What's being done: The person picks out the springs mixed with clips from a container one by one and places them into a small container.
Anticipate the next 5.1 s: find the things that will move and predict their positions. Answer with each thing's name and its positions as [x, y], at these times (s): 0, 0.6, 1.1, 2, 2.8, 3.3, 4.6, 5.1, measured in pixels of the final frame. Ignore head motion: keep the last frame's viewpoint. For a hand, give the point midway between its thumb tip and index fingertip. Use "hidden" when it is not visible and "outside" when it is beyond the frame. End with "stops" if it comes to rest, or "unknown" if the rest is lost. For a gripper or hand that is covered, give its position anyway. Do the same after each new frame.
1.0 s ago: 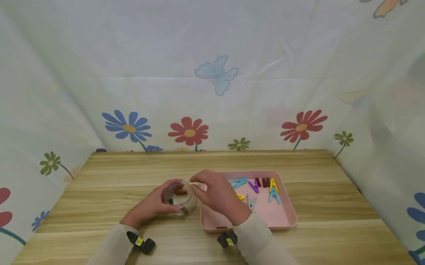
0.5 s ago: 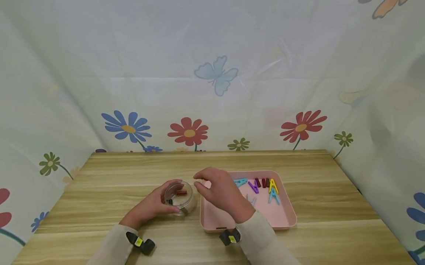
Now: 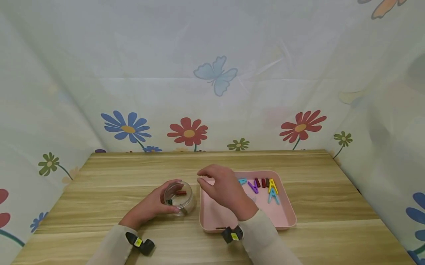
right hand: [194, 177] [199, 172] [204, 169] [214, 163] [221, 160] [224, 159] [239, 159] [242, 161]

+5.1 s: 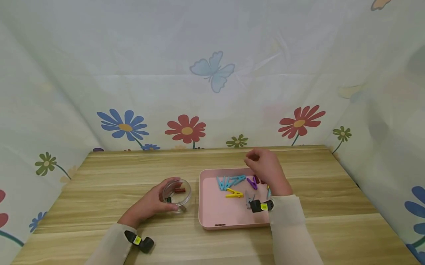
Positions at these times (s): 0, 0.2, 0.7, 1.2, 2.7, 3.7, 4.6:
right hand: [240, 158] [241, 159] [244, 161] [245, 162] [246, 167] [248, 171] [248, 174]

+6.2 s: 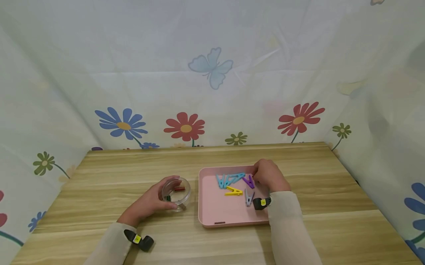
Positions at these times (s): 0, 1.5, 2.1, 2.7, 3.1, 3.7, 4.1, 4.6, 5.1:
dark red spring: hidden [248, 170] [244, 170] [237, 171] [234, 171] [232, 171] [230, 172] [226, 174] [223, 175]
right hand: [247, 175] [243, 170] [238, 170] [231, 171] [227, 172] [226, 173] [223, 174] [220, 175] [216, 176]

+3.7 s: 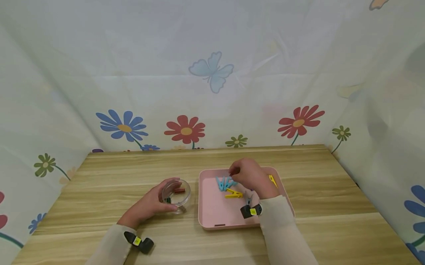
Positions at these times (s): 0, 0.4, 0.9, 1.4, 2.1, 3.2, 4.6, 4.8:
dark red spring: [232, 174] [230, 174] [226, 176] [223, 177] [220, 179] [212, 183] [204, 187] [203, 188]
right hand: [226, 175] [224, 176] [220, 177] [216, 179] [213, 180] [205, 184] [197, 189] [195, 190]

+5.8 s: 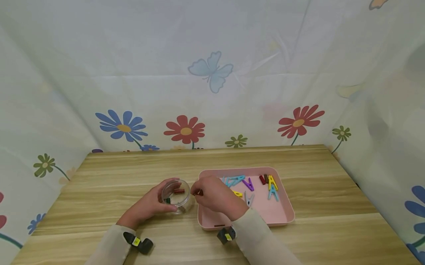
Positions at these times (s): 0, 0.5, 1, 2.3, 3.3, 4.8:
dark red spring: [197, 192] [195, 192] [192, 193] [187, 191] [184, 193] hidden
right hand: [190, 194] [186, 193] [183, 193] [178, 192] [176, 193] [179, 191]

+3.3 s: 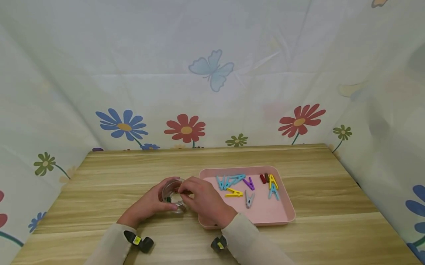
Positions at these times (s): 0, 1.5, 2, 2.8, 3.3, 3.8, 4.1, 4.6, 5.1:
dark red spring: [185, 192] hidden hidden [189, 200] stops
right hand: [176, 192] [180, 190] [185, 186] [196, 178] [205, 171] [215, 168] [220, 165] [230, 161] [238, 160]

